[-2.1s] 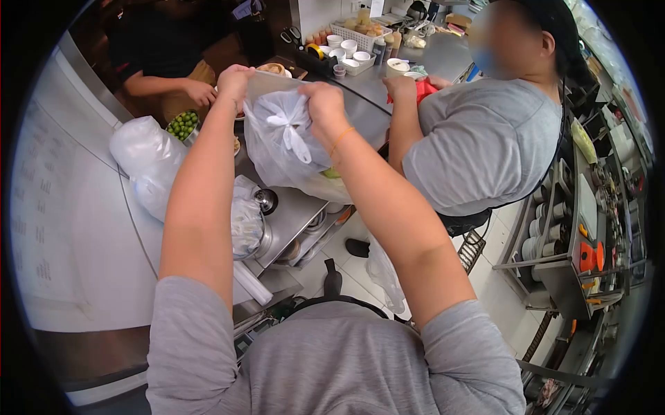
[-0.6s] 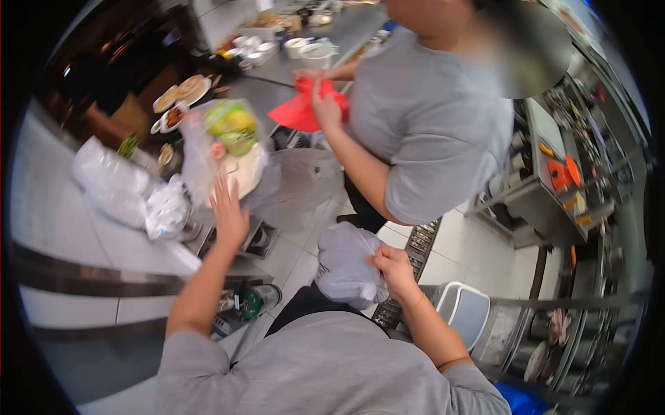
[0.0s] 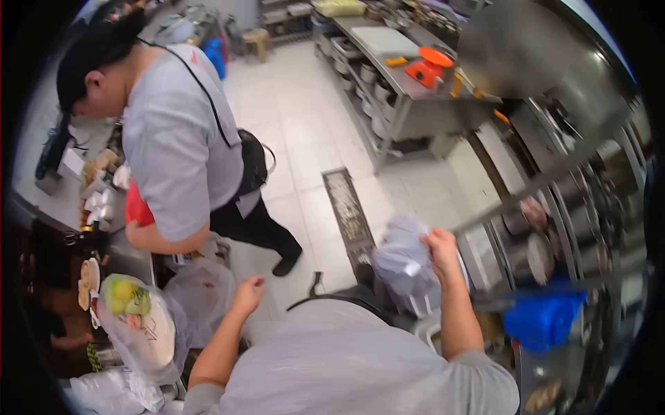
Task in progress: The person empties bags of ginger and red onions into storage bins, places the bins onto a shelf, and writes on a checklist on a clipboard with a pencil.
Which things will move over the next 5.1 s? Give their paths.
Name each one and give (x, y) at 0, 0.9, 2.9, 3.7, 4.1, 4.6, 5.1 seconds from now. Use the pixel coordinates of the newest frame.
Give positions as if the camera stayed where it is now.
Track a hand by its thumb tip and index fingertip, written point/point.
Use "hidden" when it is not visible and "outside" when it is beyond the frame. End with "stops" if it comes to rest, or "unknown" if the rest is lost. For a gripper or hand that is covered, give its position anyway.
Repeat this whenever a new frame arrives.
white plastic onion bag: (405, 259) (344, 46) outside stops
left hand: (264, 290)/(263, 279) (313, 26)/(315, 26) (251, 7)/(250, 7) outside outside outside outside
right hand: (423, 237)/(430, 244) (356, 25)/(361, 25) outside outside outside outside outside

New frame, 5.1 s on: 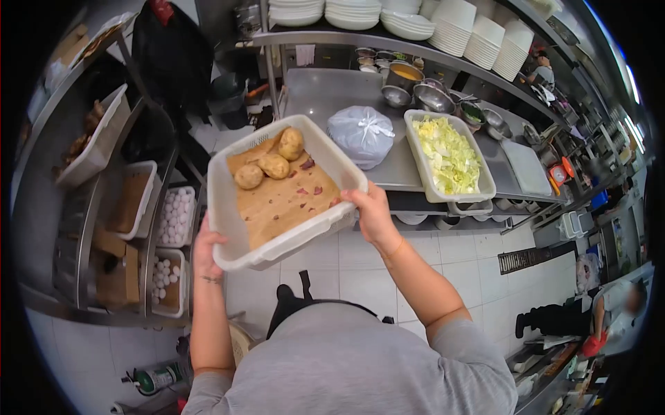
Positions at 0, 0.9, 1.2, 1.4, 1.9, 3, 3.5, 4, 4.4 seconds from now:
white plastic onion bag: (361, 136) (367, 131) (370, 92) (340, 126) (334, 151) (334, 152) (334, 151) (332, 152) (328, 151)
white paper-lined bin with potatoes: (283, 192) (289, 183) (303, 171) (319, 154) (329, 146) stops
left hand: (222, 241)/(221, 207) (233, 196)/(236, 172) (253, 183)/(255, 159) (277, 154)/(273, 142) (322, 159)/(325, 135) (323, 142)/(322, 140) (327, 136)/(326, 133) (327, 147)/(327, 139) (323, 147)/(322, 143)
right hand: (346, 193)/(340, 180) (381, 89)/(381, 95) (372, 46)/(376, 58) (357, 80)/(361, 90) (322, 154)/(330, 147) (334, 154)/(345, 139) (342, 150)/(348, 147) (346, 150)/(350, 152) (345, 143)/(349, 143)

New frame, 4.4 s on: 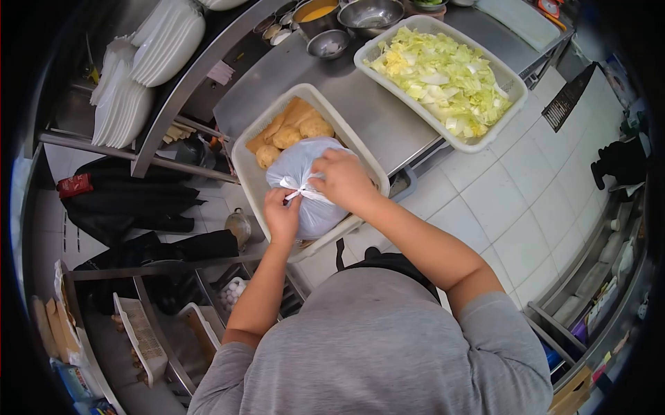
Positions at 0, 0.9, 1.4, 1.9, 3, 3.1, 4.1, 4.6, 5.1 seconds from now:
white plastic onion bag: (309, 187) (310, 192) (307, 199) (305, 210) (283, 176) (278, 178) (236, 171) (266, 169) (282, 140)
pile of red onions: hidden hidden (285, 164) (305, 181) hidden hidden (272, 225) stops
left hand: (299, 197)/(293, 194) (279, 159)/(273, 162) (313, 174)/(311, 173) (296, 231)/(288, 222) (288, 209)/(266, 191) (280, 201)/(256, 184) (186, 129)/(187, 136) (215, 116)/(219, 106) (243, 142)/(246, 141)
right hand: (314, 187)/(319, 180) (312, 170)/(306, 145) (309, 176)/(297, 152) (332, 215)/(330, 202) (316, 187)/(331, 150) (305, 180)/(323, 146) (258, 130)/(271, 129) (248, 125)/(249, 125) (277, 102)/(270, 104)

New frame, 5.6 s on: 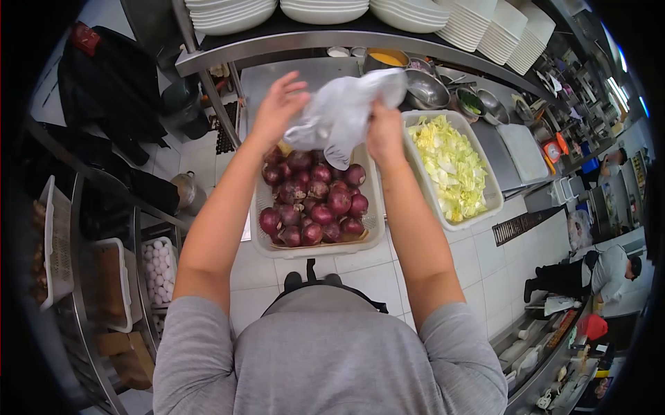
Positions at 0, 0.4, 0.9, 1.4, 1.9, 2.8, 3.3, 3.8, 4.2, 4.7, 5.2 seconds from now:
white plastic onion bag: (343, 112) (374, 185) (376, 216) (157, 373) (76, 298) (163, 332) (375, 321) (433, 381) (528, 289) (555, 220) (571, 210)
white paper-lined bin with potatoes: (316, 187) (314, 181) (290, 236) outside (87, 397) hidden hidden hidden hidden hidden hidden
pile of red onions: (313, 200) (307, 196) (300, 239) outside (88, 392) hidden hidden hidden hidden hidden hidden
left hand: (304, 96)/(296, 74) (261, 199)/(249, 195) (250, 261)/(245, 250) unknown
right hand: (373, 98)/(365, 92) (387, 167)/(398, 166) (379, 210)/(381, 198) (138, 373)/(135, 356) (76, 287)/(70, 276) (146, 315)/(137, 322) (377, 310)/(374, 305) (449, 383)/(451, 380) (533, 296)/(530, 289) (456, 380)/(452, 383) (552, 285)/(551, 286)

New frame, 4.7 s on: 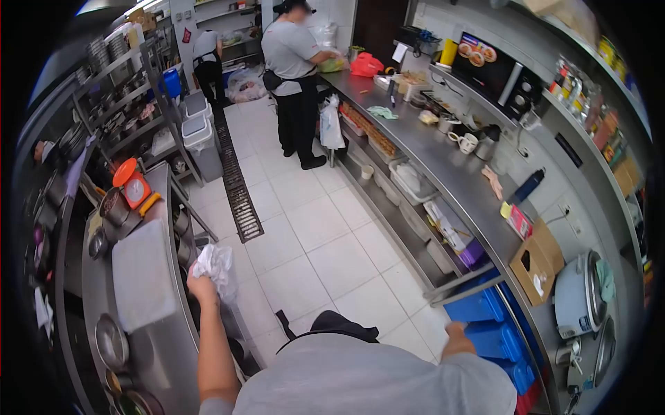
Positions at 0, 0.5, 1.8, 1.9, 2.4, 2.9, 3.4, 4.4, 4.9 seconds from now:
white plastic onion bag: (215, 270) (203, 167) (193, 105) (195, 107) hidden hidden hidden hidden hidden
light green cloth: (381, 112) (381, 112) (381, 112) (381, 112) (381, 112) (381, 112) (381, 112) (450, 156) (448, 156)
left hand: (205, 267)/(204, 259) (192, 165)/(195, 161) (190, 105)/(190, 107) (192, 107)/(192, 110) (202, 112)/(201, 112) (269, 110)/(273, 110) (352, 104)/(358, 100) (448, 160)/(453, 150) (447, 165)/(453, 156)
right hand: (446, 328)/(448, 327) (312, 185)/(313, 183) (260, 122)/(262, 124) (254, 126)/(257, 129) (232, 131)/(235, 134) (221, 184)/(223, 188) (320, 149)/(324, 153) (448, 232)/(444, 235) (455, 233)/(453, 234)

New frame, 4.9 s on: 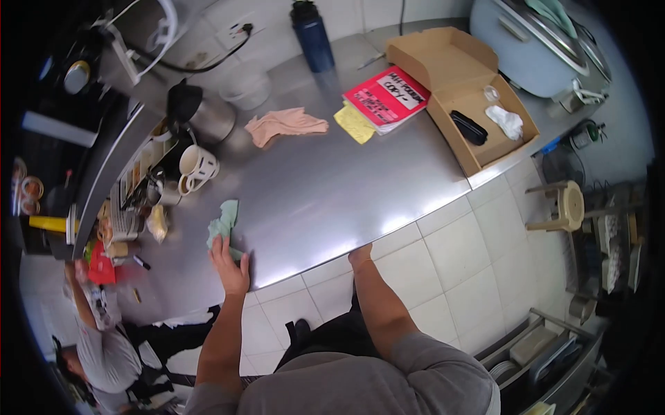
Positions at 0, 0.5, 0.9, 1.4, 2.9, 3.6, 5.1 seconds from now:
clipboard with checklist: hidden (420, 286) (398, 242) (308, 228) stops
yellow pencil on a string: hidden (426, 290) (466, 276) (337, 170) (312, 196) (315, 192) (321, 207)
left hand: (245, 255)/(227, 238) (241, 258)/(219, 242) (239, 258)/(219, 242) (237, 259)/(222, 243) (238, 235)/(222, 226) stops
right hand: (362, 226)/(358, 224) (471, 309)/(469, 299) (484, 203)/(476, 196) (359, 161)/(355, 149) (290, 208)/(295, 207) (292, 203)/(296, 202) (297, 216)/(301, 216)

